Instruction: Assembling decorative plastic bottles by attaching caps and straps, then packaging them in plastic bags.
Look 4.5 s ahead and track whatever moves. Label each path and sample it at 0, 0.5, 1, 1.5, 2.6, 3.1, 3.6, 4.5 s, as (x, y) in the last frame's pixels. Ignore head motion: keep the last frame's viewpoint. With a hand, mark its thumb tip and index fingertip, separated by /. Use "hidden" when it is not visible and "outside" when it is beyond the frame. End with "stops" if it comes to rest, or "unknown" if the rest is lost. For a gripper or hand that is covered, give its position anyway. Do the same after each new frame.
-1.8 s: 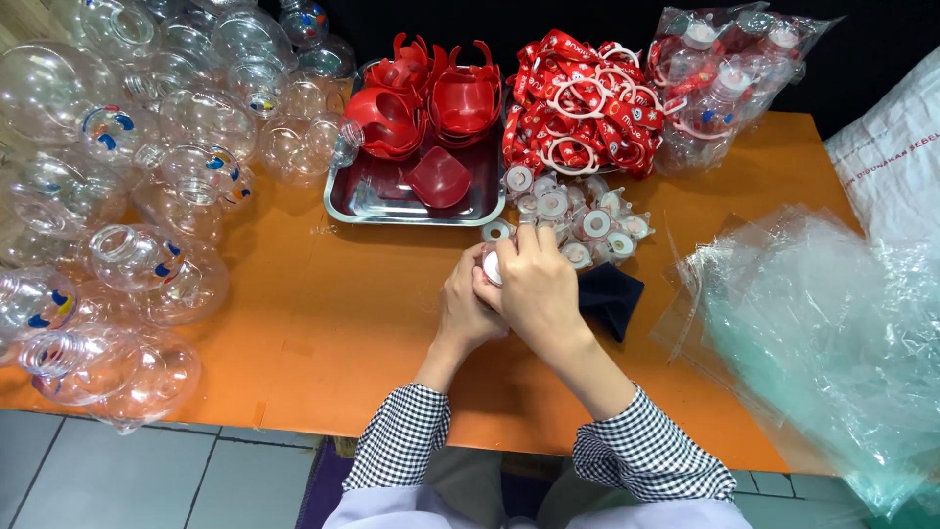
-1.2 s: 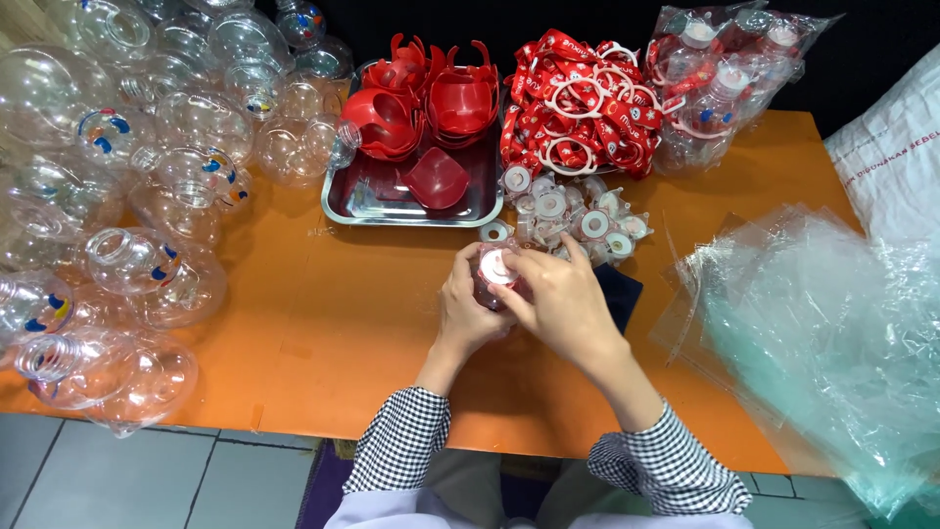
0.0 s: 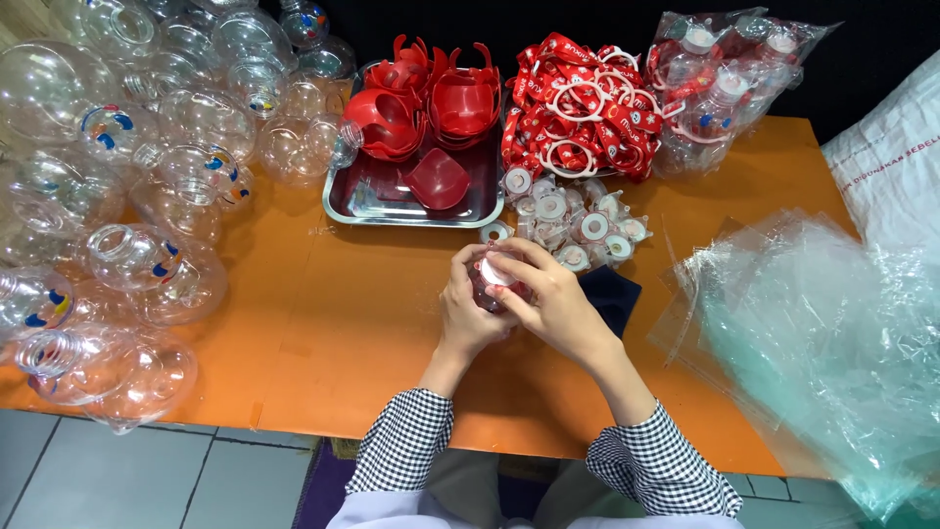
clear bottle with red collar and white cap: (496, 284) (501, 286) (471, 278) (447, 252) stops
left hand: (526, 308)/(484, 252) (529, 323)/(479, 246) (482, 327)/(447, 256) (460, 300)/(418, 235) (535, 210)/(531, 187) (543, 215)/(538, 190) (555, 226)/(551, 205) (577, 215)/(594, 182)
right hand: (495, 289)/(487, 261) (519, 297)/(545, 228) (500, 314)/(508, 274) (482, 284)/(492, 249) (575, 187)/(571, 186) (597, 172)/(611, 150) (592, 171)/(608, 140) (584, 247)/(572, 224)

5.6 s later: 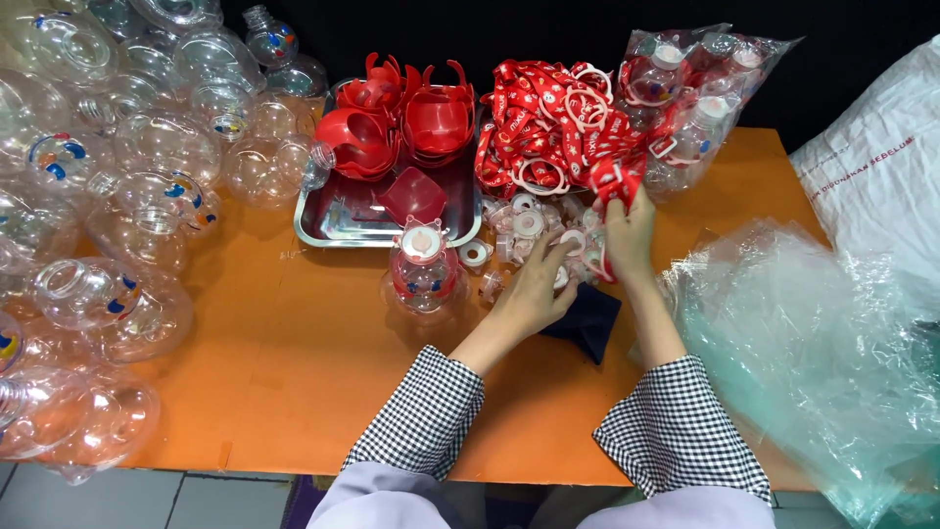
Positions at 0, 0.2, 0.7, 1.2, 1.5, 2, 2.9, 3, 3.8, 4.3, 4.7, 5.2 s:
red lanyard strap with white ring: (614, 179) (594, 174) (582, 199) (546, 292) (492, 351) (480, 363) (481, 369) (481, 371) (479, 369) (469, 370) (507, 376) (516, 386)
dark blue cloth: (589, 319) (589, 319) (589, 319) (589, 319) (589, 319) (578, 312) (570, 230) stops
white and clear bottle cap: hidden hidden hidden hidden (511, 308) (511, 308) (508, 307) (507, 307) (516, 290) (523, 279) stops
left hand: (575, 281)/(578, 246) (573, 280)/(556, 220) (577, 289)/(545, 216) (546, 333)/(530, 320) (490, 363)/(481, 350) (446, 372)/(446, 366) (448, 381)/(447, 349) (450, 379)/(446, 350) (448, 373)/(442, 346) (441, 366)/(445, 355) (510, 389)/(494, 338) (502, 389)/(483, 369)
right hand: (610, 205)/(597, 202) (594, 211)/(586, 211) (575, 218)/(549, 180) (563, 269)/(558, 230) (551, 307)/(543, 349) (592, 331)/(583, 310) (505, 327)/(513, 304) (501, 324)/(508, 309) (497, 295)/(478, 270) (479, 378)/(480, 341) (522, 354)/(526, 358) (549, 356)/(567, 373)

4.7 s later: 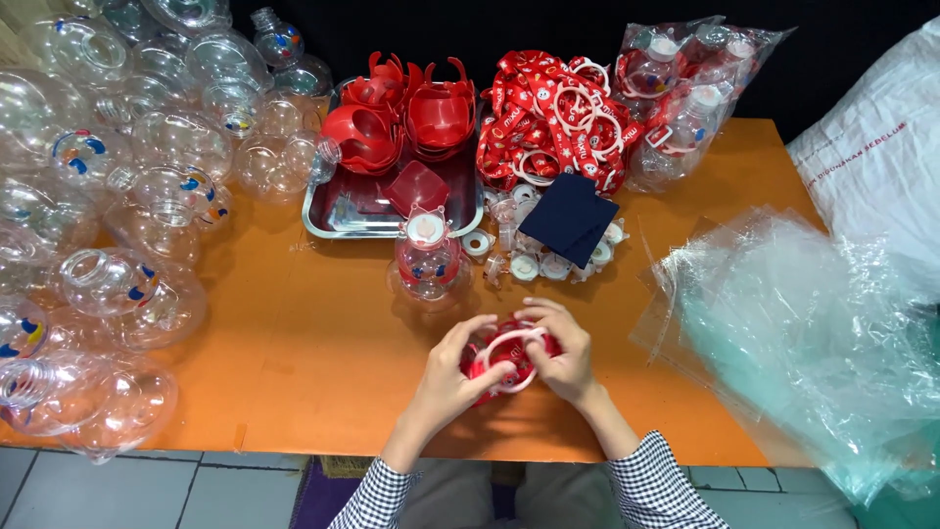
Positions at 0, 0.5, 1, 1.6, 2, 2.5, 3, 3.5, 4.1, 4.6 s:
red lanyard strap with white ring: (508, 356) (517, 363) (514, 334) (514, 329) (501, 322) (508, 330) (505, 323) (508, 338) (505, 344) (498, 349)
left hand: (512, 366)/(496, 318) (503, 364)/(485, 346) (385, 331)/(386, 330) (404, 338)/(401, 332) (368, 326)/(365, 305) (379, 336)/(379, 309) (369, 337)/(377, 327) (434, 360)/(438, 347) (490, 331)/(490, 320) (476, 331)/(473, 335)
right hand: (523, 335)/(527, 339) (548, 335)/(566, 350) (626, 300)/(638, 321) (614, 293)/(623, 307) (631, 286)/(638, 302) (628, 291)/(639, 310) (616, 332)/(617, 292) (585, 334)/(577, 313) (558, 348)/(576, 321) (576, 331)/(566, 337)

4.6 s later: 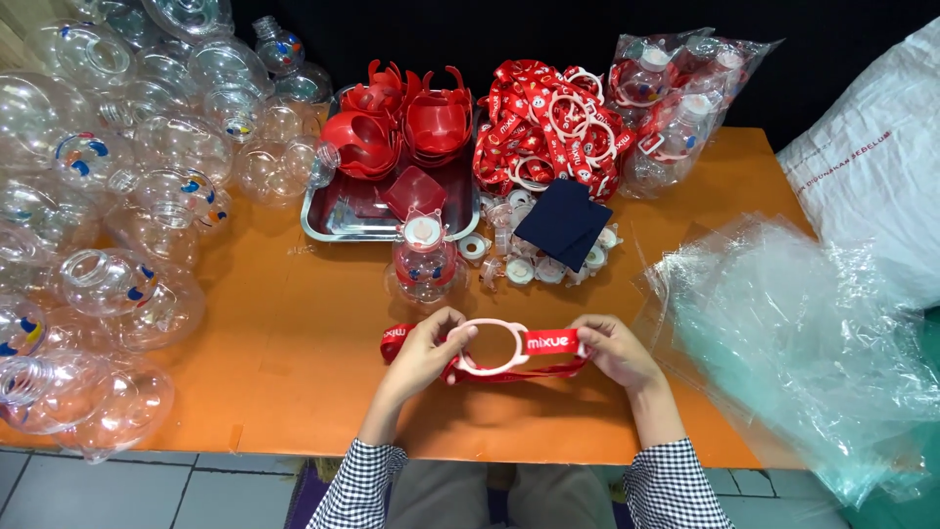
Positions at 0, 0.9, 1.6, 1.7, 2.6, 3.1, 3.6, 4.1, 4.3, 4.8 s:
red lanyard strap with white ring: (495, 350) (470, 319) (495, 308) (498, 306) (527, 322) (483, 310) (513, 309) (495, 328) (496, 330) (471, 332)
left hand: (473, 332)/(470, 335) (335, 291)/(343, 309) (364, 297)/(370, 312) (383, 299)/(391, 313) (417, 328)/(417, 328) (357, 302)/(359, 296) (406, 330)/(400, 327) (401, 346)/(390, 338) (406, 361)/(397, 332) (543, 350)/(545, 312)
right hand: (572, 332)/(562, 338) (586, 320)/(577, 307) (633, 291)/(619, 283) (640, 293)/(631, 287) (672, 291)/(660, 287) (601, 315)/(604, 293) (639, 289)/(619, 296) (607, 310)/(606, 294) (601, 320)/(599, 299) (574, 332)/(568, 308)

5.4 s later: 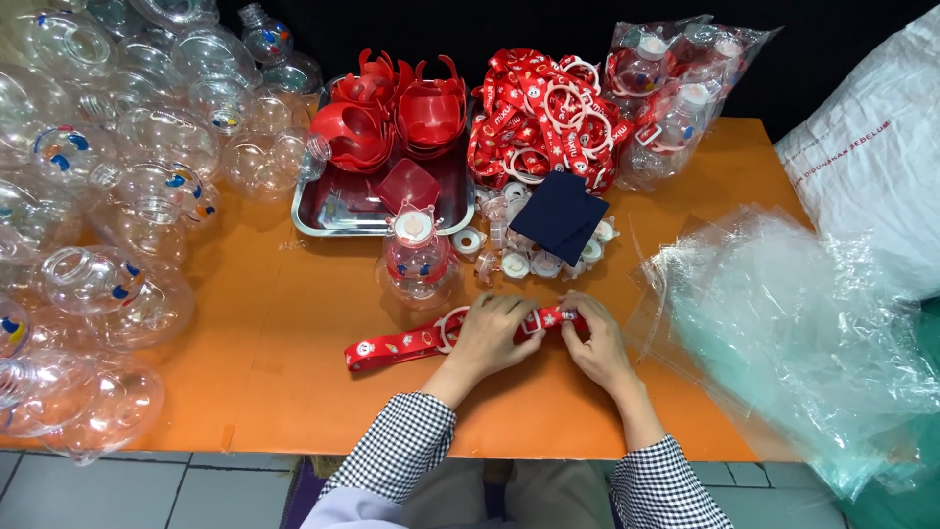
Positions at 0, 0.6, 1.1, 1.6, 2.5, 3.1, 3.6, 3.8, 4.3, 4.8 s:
red lanyard strap with white ring: (458, 332) (487, 333) (481, 335) (479, 343) (498, 312) (506, 332) (521, 330) (529, 328) (513, 332) (518, 335)
left hand: (541, 333)/(537, 305) (521, 339)/(518, 314) (524, 347)/(513, 319) (505, 337)/(503, 309) (392, 312)/(395, 294) (473, 336)/(466, 300) (504, 355)/(511, 298) (508, 361)/(512, 306) (468, 320)/(475, 317) (482, 330)/(482, 329)
right hand: (566, 323)/(559, 312) (583, 312)/(585, 329) (587, 314)/(589, 331) (531, 353)/(533, 316) (627, 302)/(634, 310) (569, 324)/(566, 307) (499, 345)/(497, 321) (519, 340)/(523, 329) (566, 327)/(541, 319) (570, 328)/(554, 324)

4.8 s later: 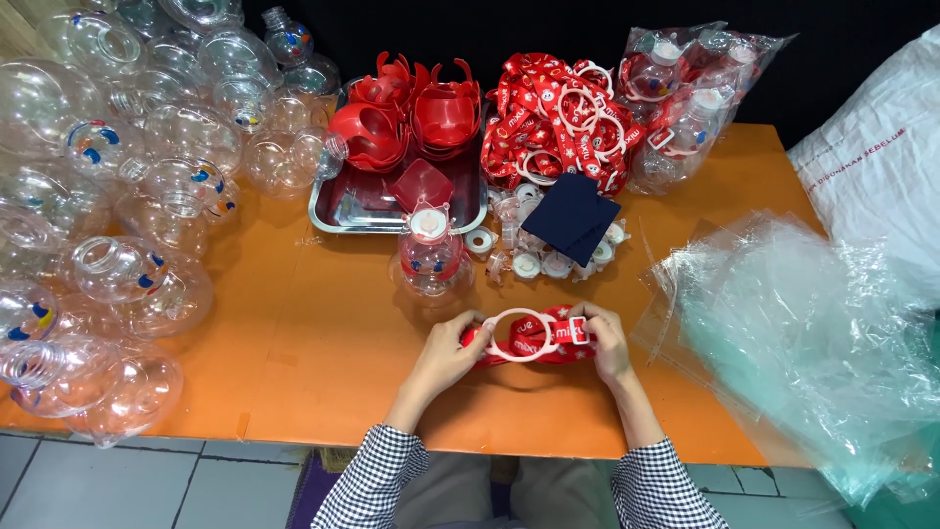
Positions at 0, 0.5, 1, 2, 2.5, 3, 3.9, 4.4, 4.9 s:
clear bottle with red collar and white cap: (432, 256) (432, 256) (432, 256) (483, 304) (502, 327) stops
red lanyard strap with white ring: (529, 335) (529, 345) (584, 307) (579, 313) (584, 277) (536, 234) (516, 236) (508, 255) (505, 276)
left hand: (493, 328)/(493, 327) (505, 335)/(511, 337) (447, 309)/(416, 278) (500, 355)/(450, 292) (519, 383)/(468, 308) (447, 266)/(445, 212) (484, 179)/(463, 204) (468, 190)/(451, 215) (449, 236)/(434, 267)
right hand: (580, 329)/(565, 325) (525, 335)/(512, 329) (643, 286)/(625, 292) (619, 295)/(599, 301) (625, 221)/(603, 236) (560, 182)/(541, 195) (537, 199)/(548, 212) (520, 224)/(517, 213) (552, 249)/(538, 218)

